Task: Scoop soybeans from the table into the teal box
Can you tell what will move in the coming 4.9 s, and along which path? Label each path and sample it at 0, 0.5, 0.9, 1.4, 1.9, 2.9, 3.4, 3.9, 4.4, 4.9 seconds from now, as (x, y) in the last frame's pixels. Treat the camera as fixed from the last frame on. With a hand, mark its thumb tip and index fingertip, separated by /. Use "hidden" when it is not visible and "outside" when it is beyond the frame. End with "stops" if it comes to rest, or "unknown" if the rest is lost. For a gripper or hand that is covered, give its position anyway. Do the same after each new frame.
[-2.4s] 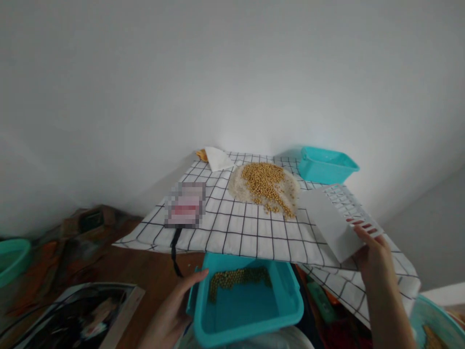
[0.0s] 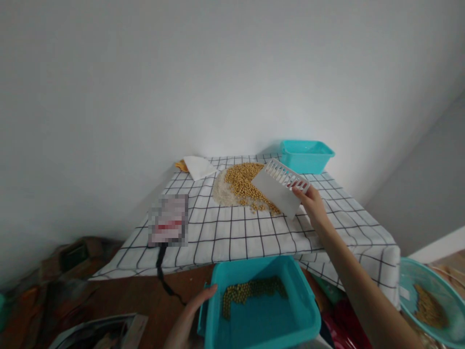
white slotted plastic scraper: (281, 186) (280, 186) (279, 186) (277, 189) (275, 191) (273, 193) (276, 192) (271, 196) stops
small batch of soybeans: (262, 203) (261, 203) (261, 205) (259, 206) (257, 208) (255, 212) (256, 215) (254, 217) (254, 219) (253, 222)
left hand: (206, 307)/(211, 293) (206, 303)/(212, 293) (211, 299)/(213, 296) (210, 292)/(215, 291) (204, 300)/(211, 291) (206, 302)/(211, 292) (212, 288)/(218, 289) (211, 289)/(218, 290) (210, 289)/(218, 292) (208, 305)/(209, 296)
right hand: (294, 188)/(290, 186) (293, 188)/(289, 186) (292, 189)/(288, 187) (291, 190)/(287, 188) (290, 191)/(285, 187) (287, 193)/(283, 191) stops

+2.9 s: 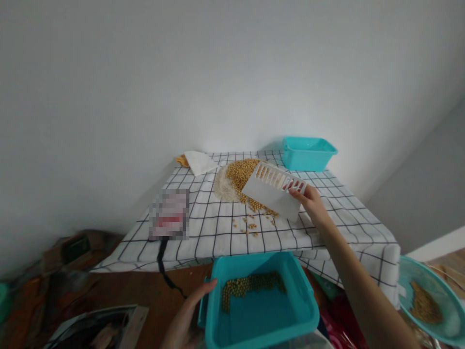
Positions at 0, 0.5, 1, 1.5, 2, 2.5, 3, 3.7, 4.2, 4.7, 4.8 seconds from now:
white slotted plastic scraper: (275, 190) (278, 189) (273, 193) (275, 192) (276, 193) (273, 196) (271, 198) (271, 199) (275, 194) (312, 211) (323, 219)
small batch of soybeans: (256, 208) (257, 212) (256, 214) (255, 216) (255, 218) (253, 220) (252, 222) stops
left hand: (207, 297)/(212, 287) (213, 282)/(218, 284) (212, 283)/(218, 284) (211, 283)/(218, 286) (209, 299)/(210, 290) (215, 297)/(214, 287) (214, 287)/(216, 290) (212, 291)/(214, 288) unknown
right hand: (290, 191)/(285, 189) (291, 189)/(287, 188) (289, 192)/(286, 191) (290, 191)/(286, 190) (291, 192)/(287, 191) (289, 194)/(284, 194) (287, 196)/(283, 196) (287, 196)/(283, 196) (291, 194)/(287, 193) (332, 207)/(329, 207) (344, 215)/(342, 214)

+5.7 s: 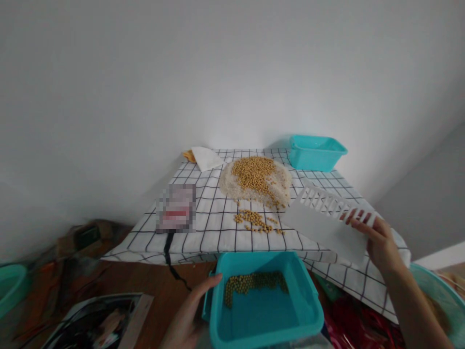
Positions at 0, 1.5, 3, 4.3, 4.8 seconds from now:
white slotted plastic scraper: (331, 221) (324, 224) (316, 222) (320, 219) (315, 219)
left hand: (217, 281)/(220, 278) (221, 277)/(226, 280) (223, 274)/(230, 282) (221, 280)/(225, 278) (223, 287)/(222, 284)
right hand: (350, 221)/(346, 219) (345, 222)/(343, 221) (337, 220)/(335, 221) (340, 218)/(339, 218) (334, 217)/(332, 217)

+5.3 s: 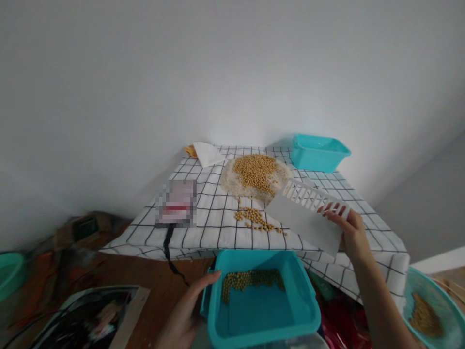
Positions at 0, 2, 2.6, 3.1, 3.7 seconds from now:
teal box with soybeans inside: (261, 297) (268, 296) (270, 297) (272, 298) (267, 297)
left hand: (219, 271)/(222, 275) (219, 288)/(220, 279) (220, 282)/(223, 280) (224, 278)/(227, 281) (224, 274)/(226, 278)

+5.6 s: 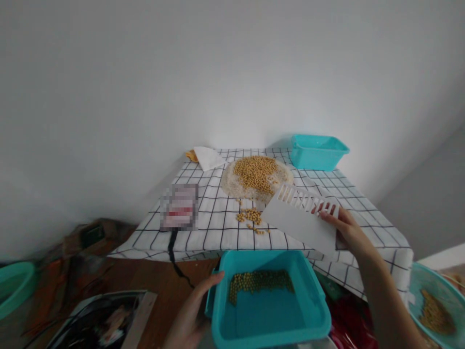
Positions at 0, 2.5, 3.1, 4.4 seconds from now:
white slotted plastic scraper: (302, 217) (316, 219) (317, 216) (311, 216)
teal box with soybeans inside: (268, 298) (265, 297) (280, 299) (266, 294)
left hand: (223, 272)/(223, 280) (220, 271)/(225, 274) (232, 277)/(236, 276) (223, 272)/(225, 276)
right hand: (320, 214)/(315, 212) (337, 212)/(336, 216) (337, 215)/(335, 215) (328, 213)/(324, 212)

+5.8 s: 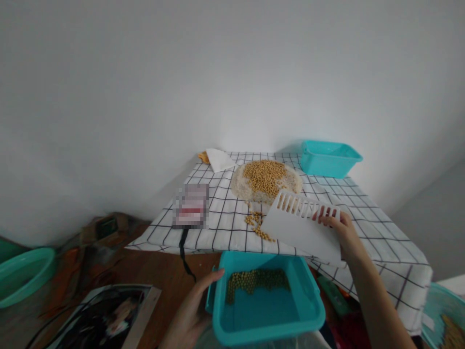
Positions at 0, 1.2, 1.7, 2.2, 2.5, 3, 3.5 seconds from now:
left hand: (221, 278)/(221, 277) (221, 266)/(225, 277) (224, 272)/(225, 276) (224, 270)/(224, 276) (222, 266)/(222, 275) (219, 271)/(220, 275) (222, 267)/(224, 273)
right hand: (321, 219)/(322, 222) (318, 214)/(314, 212) (315, 215)/(313, 214) (312, 218)/(310, 217) (313, 218)/(309, 218) (314, 224)/(312, 223) (316, 217)/(315, 216)

